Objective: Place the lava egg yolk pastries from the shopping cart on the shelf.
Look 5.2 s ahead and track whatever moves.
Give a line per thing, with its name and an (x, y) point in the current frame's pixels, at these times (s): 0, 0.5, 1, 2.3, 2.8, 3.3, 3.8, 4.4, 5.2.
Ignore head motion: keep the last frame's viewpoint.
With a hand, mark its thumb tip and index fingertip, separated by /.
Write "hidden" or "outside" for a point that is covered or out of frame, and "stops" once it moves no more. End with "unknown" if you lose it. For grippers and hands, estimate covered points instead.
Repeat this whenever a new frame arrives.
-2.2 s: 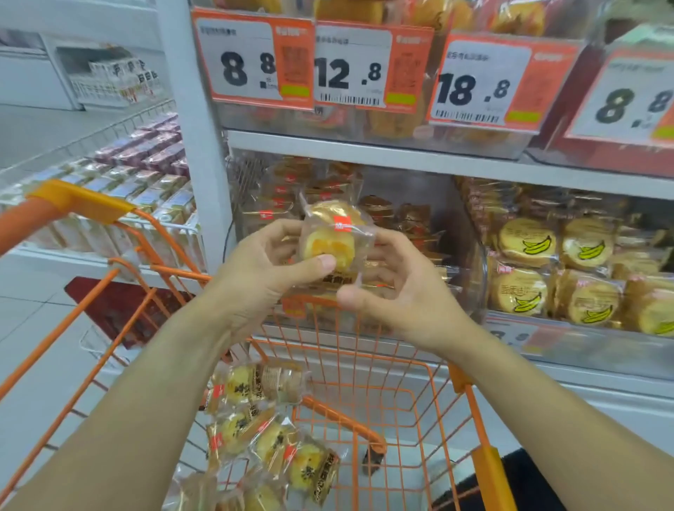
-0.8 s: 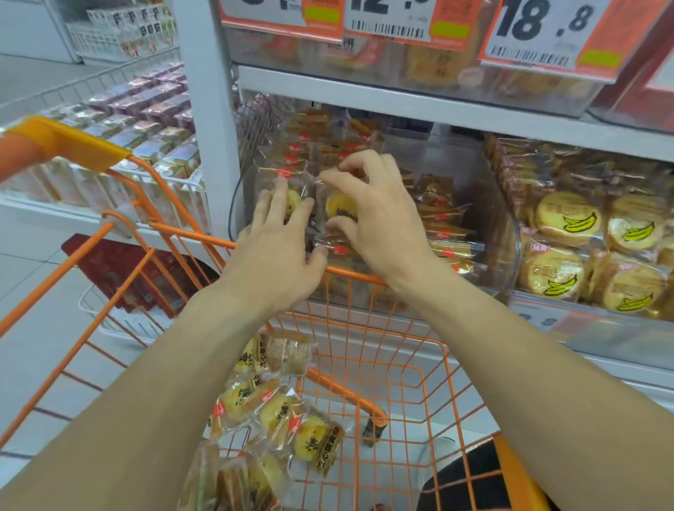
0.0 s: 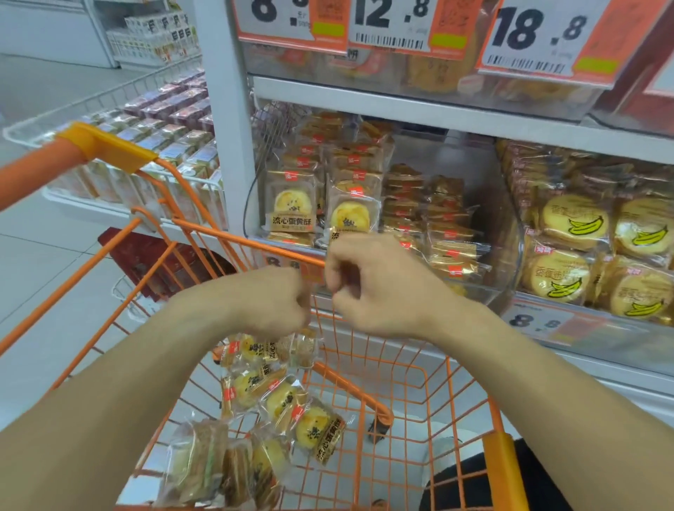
wrapped egg yolk pastry: (317, 430) (317, 430) (326, 395) (412, 147) (410, 153) stops
wrapped egg yolk pastry: (283, 401) (283, 401) (283, 401) (283, 401) (283, 401) (283, 401) (288, 413) (385, 415) (366, 290)
wrapped egg yolk pastry: (299, 348) (299, 348) (299, 348) (299, 348) (299, 348) (299, 348) (277, 347) (298, 365) (296, 317)

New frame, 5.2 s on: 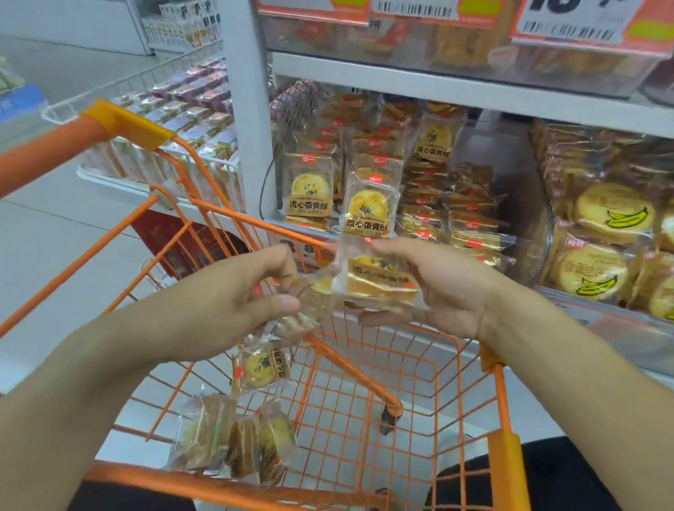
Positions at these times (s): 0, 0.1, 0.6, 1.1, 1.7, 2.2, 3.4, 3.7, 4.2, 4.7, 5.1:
wrapped egg yolk pastry: (379, 276) (384, 279) (375, 273) (360, 265) (370, 251) (361, 221) (440, 147) (438, 141) (430, 159) stops
wrapped egg yolk pastry: (307, 300) (321, 282) (308, 273) (297, 240) (332, 286) (356, 197) (441, 134) (438, 129) hidden hidden hidden
left hand: (309, 293)/(298, 299) (312, 308)/(299, 303) (322, 251)/(307, 258) (308, 244)/(284, 235) (327, 220)/(324, 251) (385, 240)/(373, 206) (406, 228)/(390, 177) (404, 230)/(391, 176) (377, 209)/(388, 173) (238, 308)/(252, 306) (228, 314)/(221, 329)
right hand: (370, 245)/(352, 260) (375, 234)/(348, 247) (372, 230)/(332, 238) (378, 221)/(356, 240) (384, 196)/(378, 233) (365, 262)/(393, 173) (420, 143)/(451, 143) (419, 130)/(470, 120) (444, 156)/(442, 159) (277, 351)/(280, 326) (283, 355)/(275, 312)

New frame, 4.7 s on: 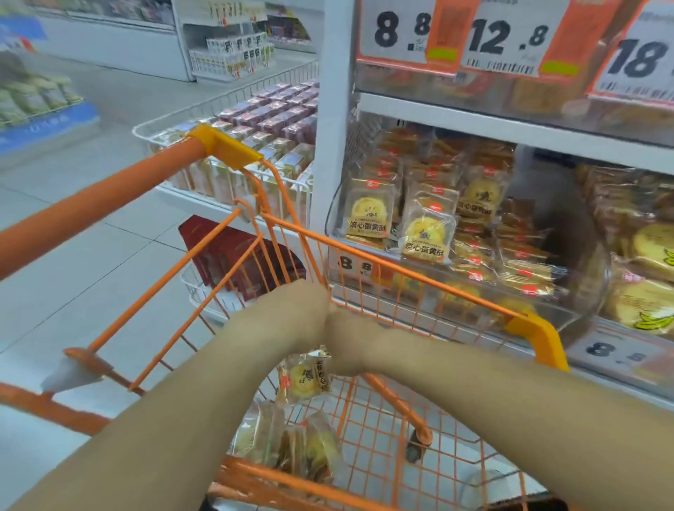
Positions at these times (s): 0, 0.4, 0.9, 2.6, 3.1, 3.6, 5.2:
wrapped egg yolk pastry: hidden hidden (430, 299) (476, 208) stops
wrapped egg yolk pastry: (321, 445) (321, 445) (321, 445) (321, 445) (308, 435) (381, 371) (424, 270)
wrapped egg yolk pastry: (258, 432) (258, 432) (258, 432) (258, 432) (285, 401) (314, 369) (370, 274)
left hand: (300, 317)/(309, 317) (289, 323)/(285, 336) (452, 275)/(436, 275) unknown
right hand: (325, 364)/(327, 340) (329, 368)/(321, 326) (445, 315)/(426, 293) (358, 444)/(363, 403) (311, 439)/(324, 423) (377, 349)/(386, 346) (437, 260)/(424, 243)

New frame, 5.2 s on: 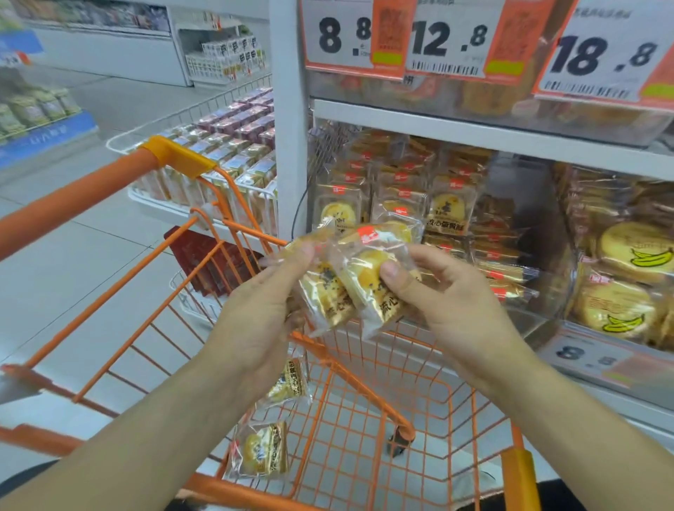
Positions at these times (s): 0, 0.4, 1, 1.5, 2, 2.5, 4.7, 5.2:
wrapped egg yolk pastry: (373, 279) (357, 292) (437, 240) (453, 224) (449, 227) (450, 242) stops
wrapped egg yolk pastry: (319, 284) (341, 292) (437, 214) (456, 208) hidden hidden hidden hidden
wrapped egg yolk pastry: (284, 381) (284, 381) (284, 381) (284, 381) (284, 381) (284, 381) (370, 282) (387, 288)
wrapped egg yolk pastry: (261, 449) (261, 449) (261, 449) (261, 449) (261, 449) (261, 449) (332, 307) (365, 270)
right hand: (383, 270)/(381, 250) (354, 272)/(353, 262) (396, 288)/(421, 214) (431, 238)/(479, 202) (435, 214)/(461, 181) (442, 212)/(462, 179) (340, 326)/(371, 261) (347, 307)/(394, 250)

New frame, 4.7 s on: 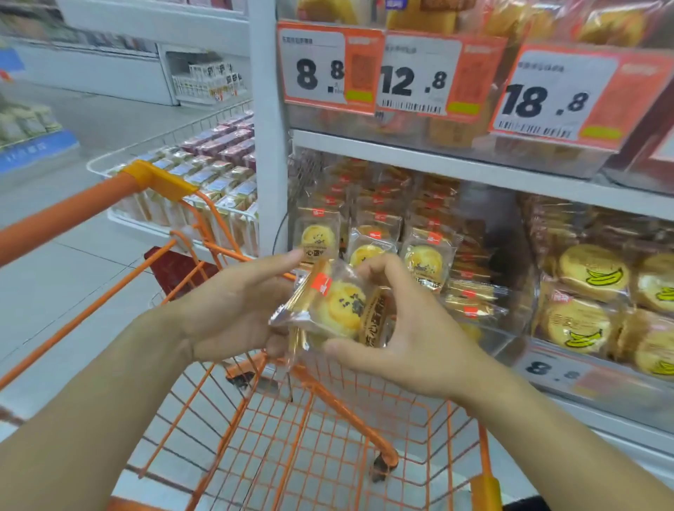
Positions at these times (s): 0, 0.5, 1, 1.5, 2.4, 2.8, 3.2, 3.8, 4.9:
wrapped egg yolk pastry: (342, 306) (358, 309) (364, 315) (389, 355) (485, 222) (482, 209) hidden hidden hidden
wrapped egg yolk pastry: (307, 329) (346, 291) (370, 298) (401, 337) (489, 212) (481, 198) hidden hidden hidden
left hand: (313, 253)/(327, 313) (375, 280)/(347, 270) (389, 301)/(350, 276) (398, 397)/(406, 309) (408, 295)/(410, 240) (417, 292)/(408, 238) (413, 290)/(407, 238) (382, 259)/(370, 218) (396, 205)/(390, 193)
right hand: (314, 347)/(346, 284) (324, 329)/(370, 271) (360, 330)/(369, 272) (383, 431)/(382, 282) (470, 243)/(504, 210) (479, 230)/(489, 180) (487, 215)/(490, 175) (449, 205)/(460, 180) (432, 197)/(443, 192)

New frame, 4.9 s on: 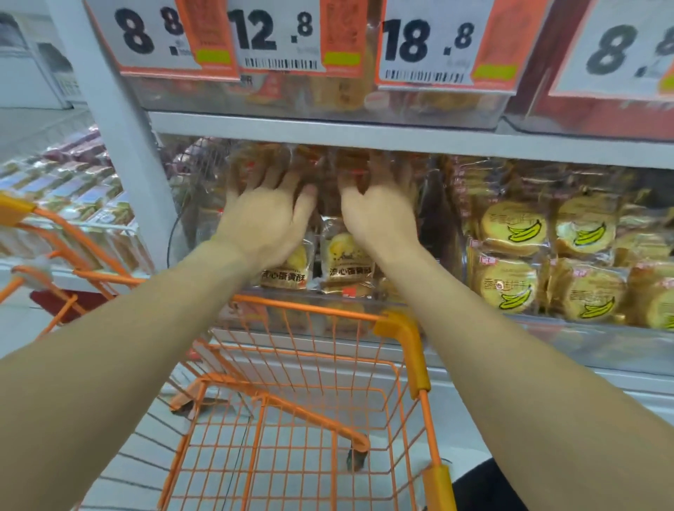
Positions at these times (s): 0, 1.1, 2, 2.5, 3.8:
left hand: (307, 189)/(301, 176) (298, 240)/(275, 196) (284, 253)/(251, 267) (269, 265)/(257, 276) (294, 269)/(281, 224)
right hand: (344, 174)/(359, 167) (348, 273)/(387, 218) (315, 266)/(318, 257) (309, 272)/(303, 222) (376, 190)/(381, 192)

